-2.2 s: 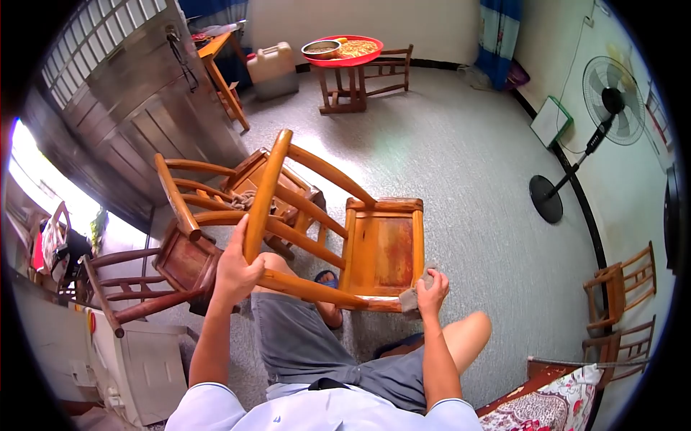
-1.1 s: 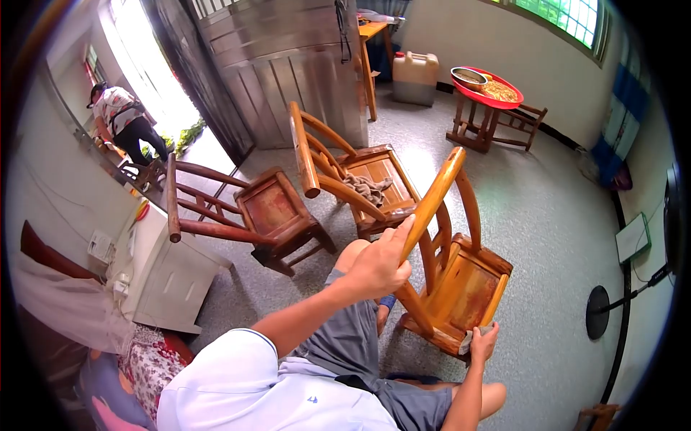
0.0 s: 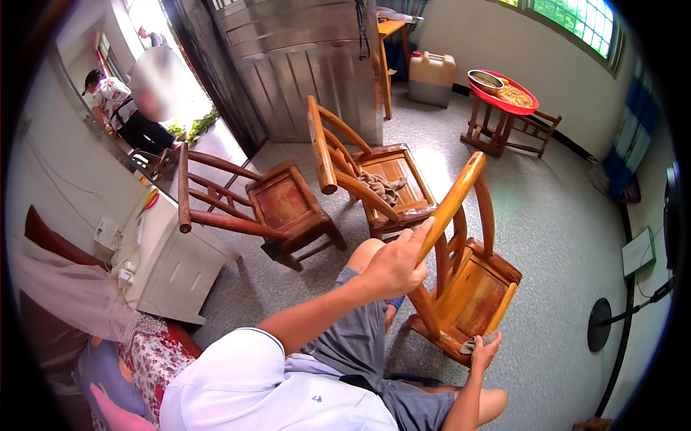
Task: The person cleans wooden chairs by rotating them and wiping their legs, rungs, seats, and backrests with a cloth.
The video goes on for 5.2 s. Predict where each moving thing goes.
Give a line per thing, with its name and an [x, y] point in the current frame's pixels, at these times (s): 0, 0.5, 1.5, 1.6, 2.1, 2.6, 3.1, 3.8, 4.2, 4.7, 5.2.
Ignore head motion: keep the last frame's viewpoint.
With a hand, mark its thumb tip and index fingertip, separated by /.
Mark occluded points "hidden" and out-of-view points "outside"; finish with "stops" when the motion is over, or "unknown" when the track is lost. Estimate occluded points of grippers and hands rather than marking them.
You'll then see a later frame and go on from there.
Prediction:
orange varnished wooden chair: [453, 278] [453, 280] [483, 282] [484, 281] [482, 278] [482, 283] [480, 286] [472, 288] [470, 285] [483, 288] [483, 293]
grey-brown wiping cloth: [473, 344] [475, 341] [504, 290] [493, 273] [504, 289] [469, 319] [484, 334] [432, 265] [431, 298] [426, 312] [441, 323]
left hand: [421, 264]/[427, 217] [421, 264]/[427, 217] [422, 261]/[436, 217] [421, 261]/[436, 218] [420, 262]/[435, 219] [420, 264]/[435, 220] [420, 263]/[432, 222] [421, 247]/[431, 219] [421, 242]/[433, 222] [429, 252]/[436, 225] [430, 265]/[438, 230]
right hand: [479, 338]/[500, 332] [484, 330]/[500, 328] [475, 290]/[490, 280] [462, 288]/[473, 275] [485, 297]/[498, 289] [450, 349]/[455, 339] [457, 351]/[466, 344] [395, 302]/[419, 283] [404, 309]/[428, 298] [418, 315]/[442, 296] [427, 334]/[443, 318]

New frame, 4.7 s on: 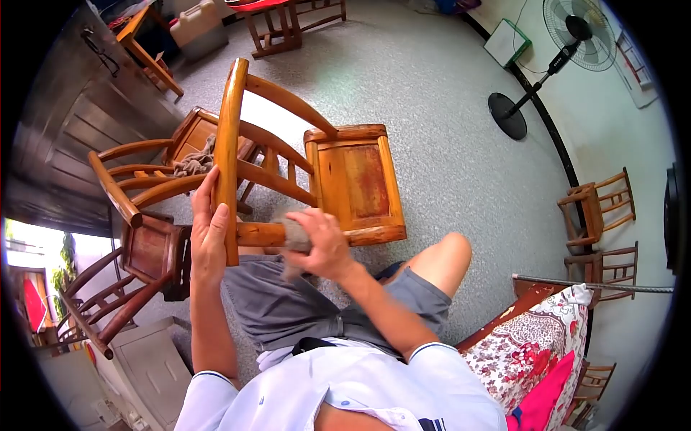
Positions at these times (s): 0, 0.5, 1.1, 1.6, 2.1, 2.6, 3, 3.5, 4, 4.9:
orange varnished wooden chair: [315, 181] [322, 185] [324, 182] [326, 190] [327, 194] [328, 195] [322, 195] [314, 196] [300, 204] [317, 194]
grey-brown wiping cloth: [295, 241] [330, 232] [289, 242] [347, 244] [334, 266] [284, 285] [369, 265] [314, 264] [236, 249] [331, 236]
left hand: [222, 202]/[216, 169] [234, 212]/[220, 172] [225, 207]/[216, 173] [239, 226]/[225, 185] [241, 230]/[224, 188] [242, 230]/[224, 189] [242, 234]/[224, 188] [219, 223]/[221, 189] [194, 235]/[225, 192] [227, 234]/[225, 192]
right hand: [292, 249]/[294, 217] [327, 251]/[326, 227] [282, 219]/[274, 222] [357, 239]/[357, 233] [353, 258]/[341, 248] [319, 246]/[294, 240] [393, 257]/[384, 245] [325, 272]/[318, 252] [244, 295]/[230, 285] [342, 236]/[336, 231]

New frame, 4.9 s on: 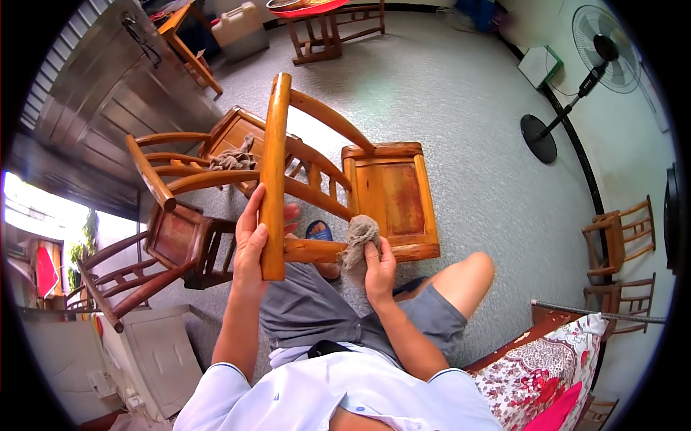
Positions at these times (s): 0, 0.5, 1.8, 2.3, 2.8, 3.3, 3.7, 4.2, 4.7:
orange varnished wooden chair: [351, 198] [356, 197] [385, 235] [386, 234] [386, 231] [389, 232] [387, 231] [387, 239] [374, 244]
grey-brown wiping cloth: [360, 241] [358, 247] [379, 142] [439, 199] [483, 233] [467, 206] [475, 222] [431, 176] [434, 168]
left hand: [262, 225]/[263, 188] [276, 203]/[273, 174] [276, 266]/[277, 234] [268, 283]/[264, 259] [268, 281]/[262, 255] [267, 281]/[262, 259] [265, 280]/[257, 260] [268, 288]/[264, 266] [269, 299]/[265, 277]
right hand: [370, 242]/[364, 237] [367, 245]/[364, 239] [413, 122]/[396, 122] [451, 198]/[450, 198] [506, 232]/[505, 239] [480, 193]/[474, 193] [480, 215]/[479, 215] [447, 182]/[444, 178] [431, 154]/[428, 153]

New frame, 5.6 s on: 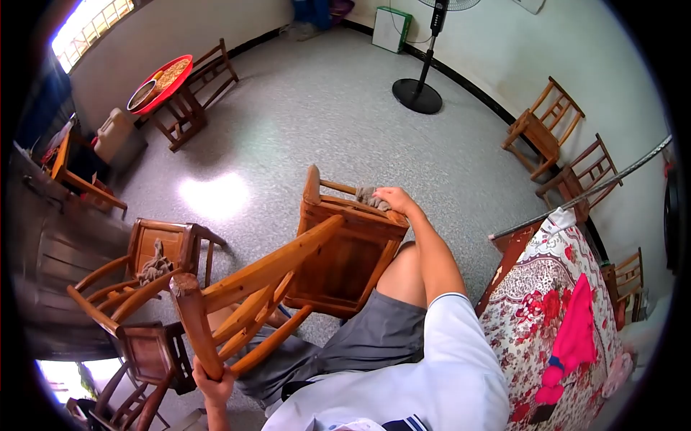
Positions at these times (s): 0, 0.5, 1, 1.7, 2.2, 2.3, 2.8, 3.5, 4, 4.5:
orange varnished wooden chair: [289, 274] [287, 274] [281, 264] [281, 259] [280, 246] [281, 240] [278, 215] [264, 233] [255, 242] [251, 244]
grey-brown wiping cloth: [373, 198] [395, 222] [304, 289] [364, 219] [358, 252] [357, 253] [349, 248] [345, 238] [315, 265] [358, 234]
left hand: [223, 367]/[210, 357] [221, 365]/[207, 353] [217, 363]/[202, 349] [214, 359]/[197, 342] [210, 328]/[192, 305] [210, 319]/[192, 292] [199, 241]/[195, 226] [192, 251]/[190, 248] [184, 260]/[183, 259] [184, 263]/[183, 258]
right hand: [374, 194]/[372, 197] [411, 214]/[404, 224] [325, 282]/[324, 292] [373, 211]/[385, 197] [365, 247]/[378, 231] [364, 249]/[377, 233] [359, 253]/[371, 236] [352, 244]/[361, 229] [320, 279]/[319, 265] [367, 233]/[371, 223]

